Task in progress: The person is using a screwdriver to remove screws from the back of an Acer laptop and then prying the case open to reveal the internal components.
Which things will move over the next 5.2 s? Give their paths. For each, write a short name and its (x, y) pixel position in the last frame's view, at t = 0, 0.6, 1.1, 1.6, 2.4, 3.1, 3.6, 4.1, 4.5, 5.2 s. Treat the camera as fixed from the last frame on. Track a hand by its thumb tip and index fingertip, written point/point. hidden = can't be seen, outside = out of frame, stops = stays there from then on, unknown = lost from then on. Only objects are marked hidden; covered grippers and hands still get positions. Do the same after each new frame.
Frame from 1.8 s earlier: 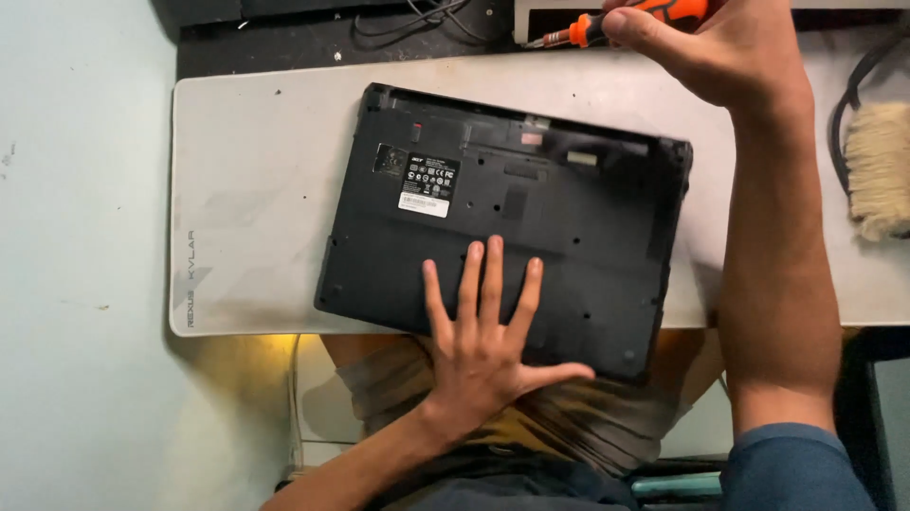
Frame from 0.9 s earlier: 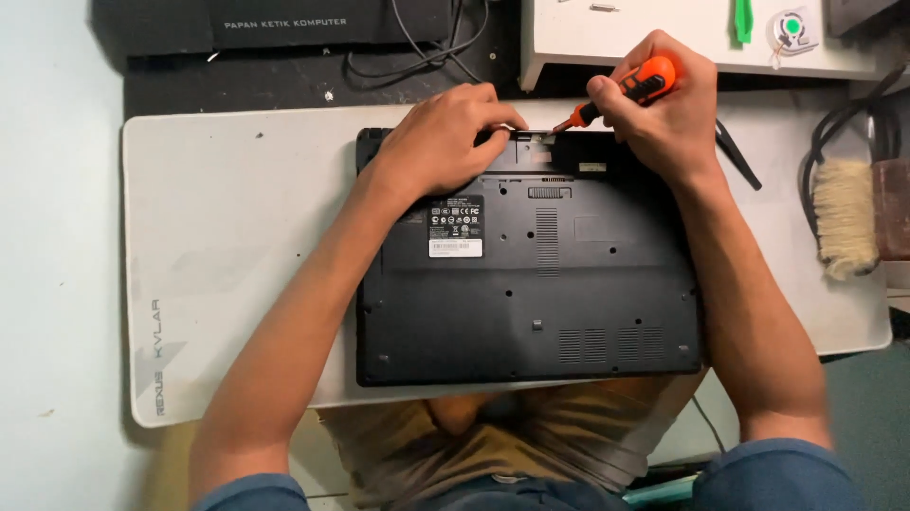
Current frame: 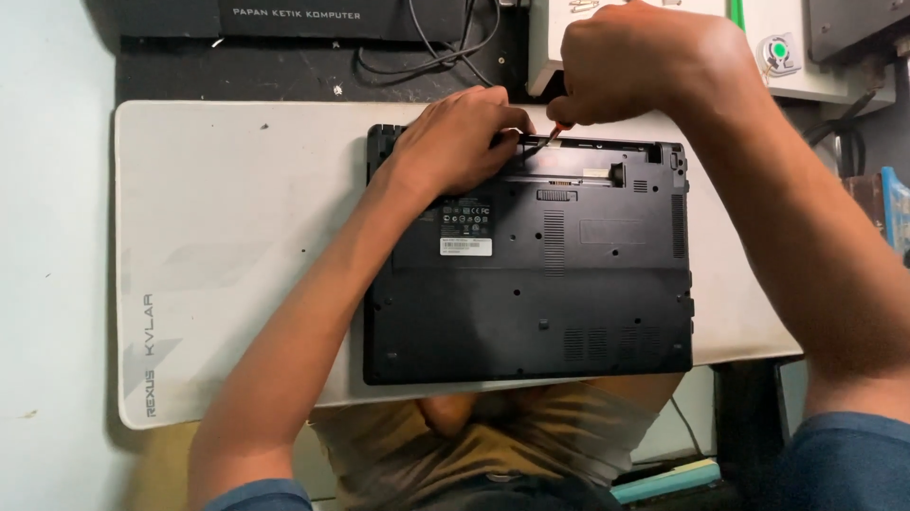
orange and black screwdriver: (573, 105) (569, 111) (585, 88) (580, 92) (575, 98) (563, 137) (563, 86) (567, 112) (565, 112) (564, 102)
left hand: (515, 136)/(533, 133) (514, 131)/(529, 129) (514, 134)/(522, 134) (514, 133)/(523, 134) (516, 135)/(521, 137) (520, 151)/(524, 144) (518, 146)/(517, 150) stops
right hand: (567, 116)/(623, 112) (544, 47)/(591, 77) (579, 64)/(594, 68) (560, 70)/(594, 72) (542, 80)/(595, 99) (529, 126)/(557, 109) (537, 82)/(559, 72) (540, 114)/(573, 95) (567, 120)/(560, 92) (535, 96)/(573, 70)

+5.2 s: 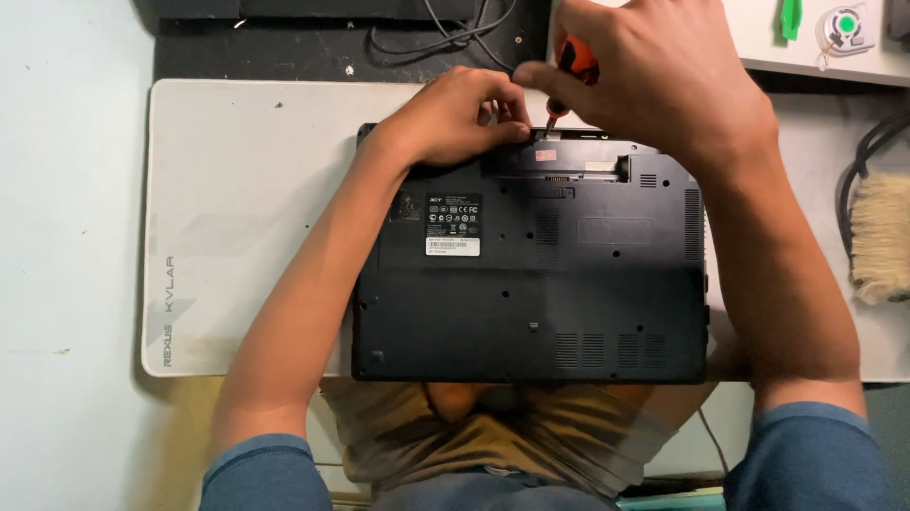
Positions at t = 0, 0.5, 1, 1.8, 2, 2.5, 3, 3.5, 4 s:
orange and black screwdriver: (567, 82) (571, 80) (561, 78) (567, 80) (554, 96) (572, 71) (569, 76) (570, 86) (565, 85)
left hand: (528, 135)/(522, 134) (528, 136)/(519, 137) (545, 145)/(522, 131) (525, 136)/(536, 136) (519, 136)/(534, 131) (538, 133)/(536, 137) stops
right hand: (536, 75)/(579, 47) (549, 59)/(583, 47) (548, 85)/(560, 61) (545, 99)/(577, 58) (550, 109)/(575, 77) (569, 91)/(581, 55) (575, 101)/(575, 69) (557, 74)/(598, 75) (553, 76)/(584, 66)

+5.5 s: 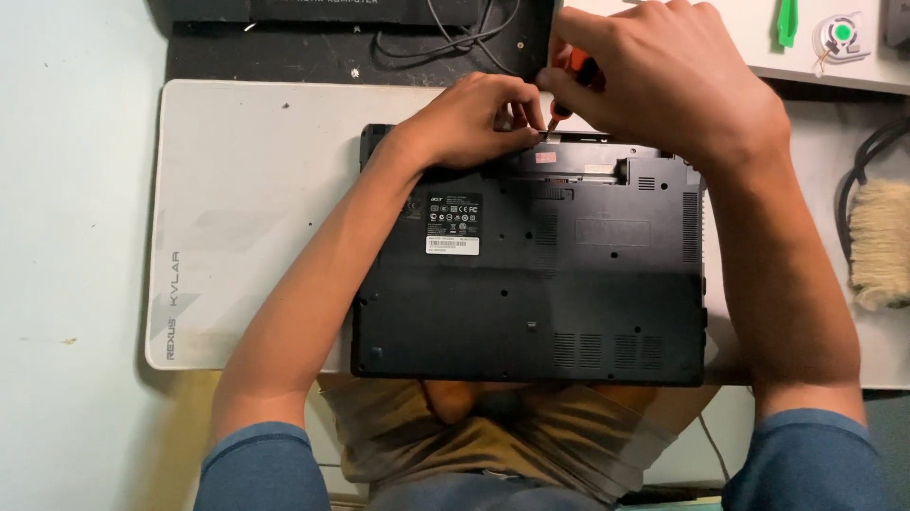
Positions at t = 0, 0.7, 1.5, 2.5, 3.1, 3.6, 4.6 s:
orange and black screwdriver: (573, 84) (571, 83) (607, 59) hidden hidden hidden (466, 80)
left hand: (536, 135)/(537, 138) (533, 136)/(538, 137) (547, 134)/(550, 120) (553, 97)/(548, 102) (592, 29)/(593, 31) (420, 71)/(422, 74) (277, 112)/(274, 108)
right hand: (556, 81)/(580, 64) (536, 92)/(581, 62) (592, 66)/(610, 42) unknown

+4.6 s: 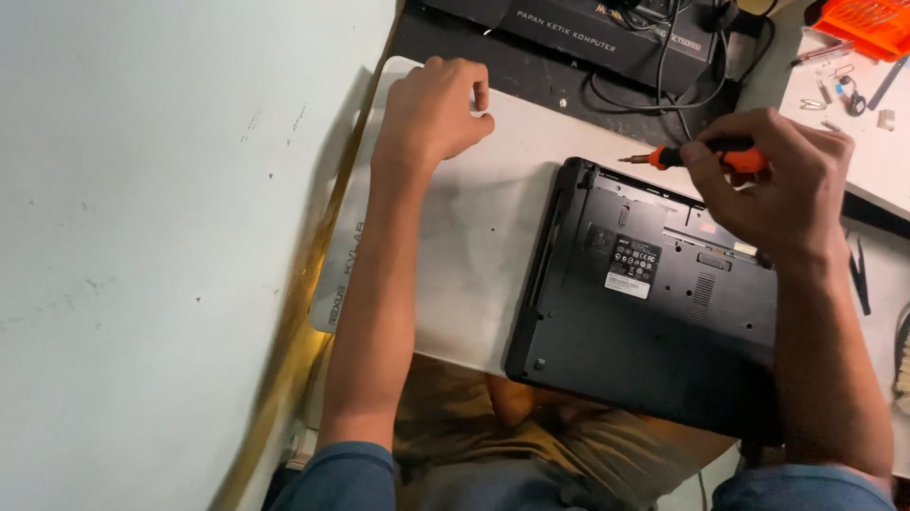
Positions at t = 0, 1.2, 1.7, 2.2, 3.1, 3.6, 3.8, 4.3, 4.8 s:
orange and black screwdriver: (702, 158) hidden (855, 194) (825, 197) (795, 204) (621, 152) (606, 148) hidden hidden
left hand: (477, 117)/(478, 113) (647, 129)/(650, 132) (610, 115)/(592, 116) (537, 102)/(516, 95) (558, 141)/(561, 161) (556, 148)/(563, 171) (558, 151)/(565, 173) (544, 152)/(548, 174) (552, 142)/(555, 173)

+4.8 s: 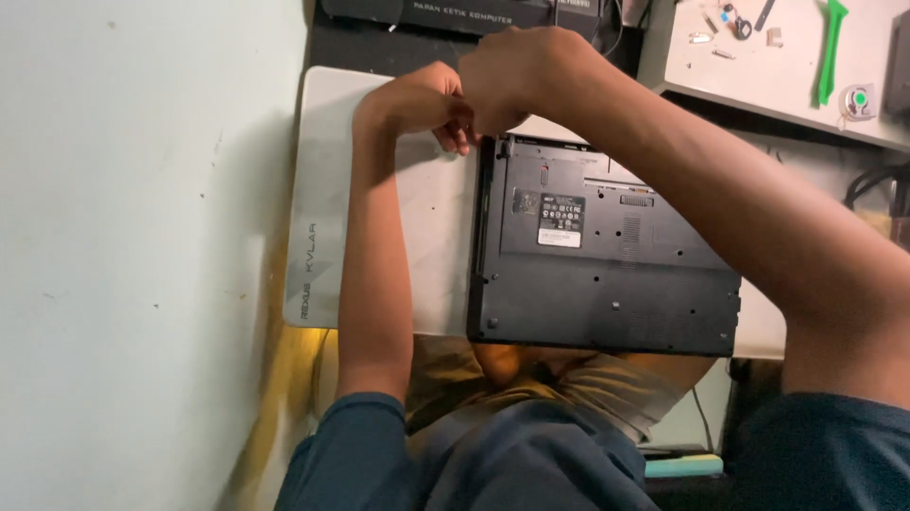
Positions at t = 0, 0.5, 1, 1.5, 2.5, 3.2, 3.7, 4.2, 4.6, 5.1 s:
left hand: (467, 115)/(476, 143) (471, 121)/(478, 141) (468, 134)/(476, 142) (467, 134)/(470, 139) (462, 117)/(474, 124) (472, 108)/(477, 116) (480, 108)/(485, 114) stops
right hand: (488, 120)/(503, 121) (499, 142)/(516, 137) (480, 132)/(487, 127) (453, 99)/(478, 110) (463, 96)/(505, 98) (465, 95)/(504, 82) (483, 96)/(499, 86) (477, 83)/(504, 77) (484, 96)/(499, 82) (488, 96)/(497, 83)

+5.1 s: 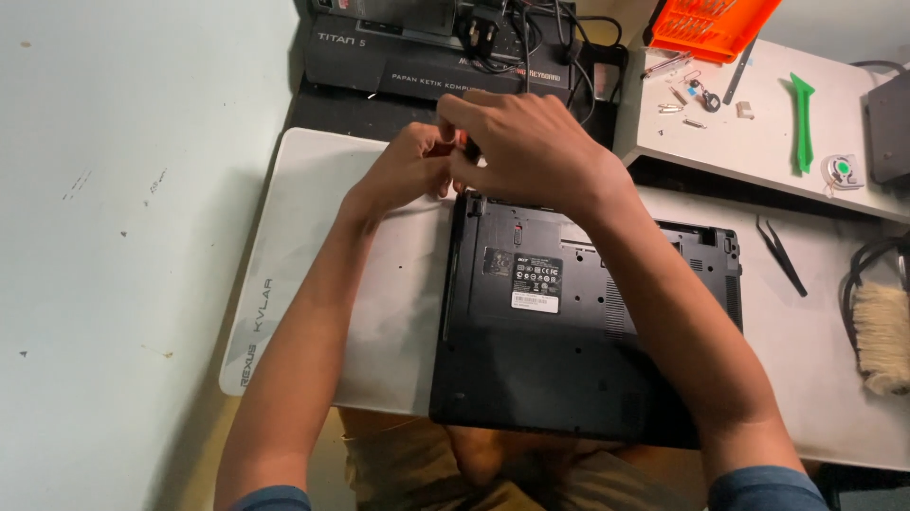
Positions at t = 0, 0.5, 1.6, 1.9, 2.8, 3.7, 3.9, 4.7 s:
orange and black screwdriver: (471, 152) (466, 154) (460, 159) (460, 151) (463, 156) (742, 197) (816, 208) (836, 240)
left hand: (451, 173)/(458, 178) (458, 171)/(458, 179) (450, 170)/(455, 178) (455, 169)/(452, 177) (448, 173)/(450, 175) (507, 150)/(507, 162) (564, 179)/(569, 170) (660, 128)/(665, 122)
right hand: (454, 153)/(465, 142) (458, 154)/(473, 147) (451, 155)/(457, 144) (437, 160)/(463, 143) (447, 162)/(467, 138) unknown

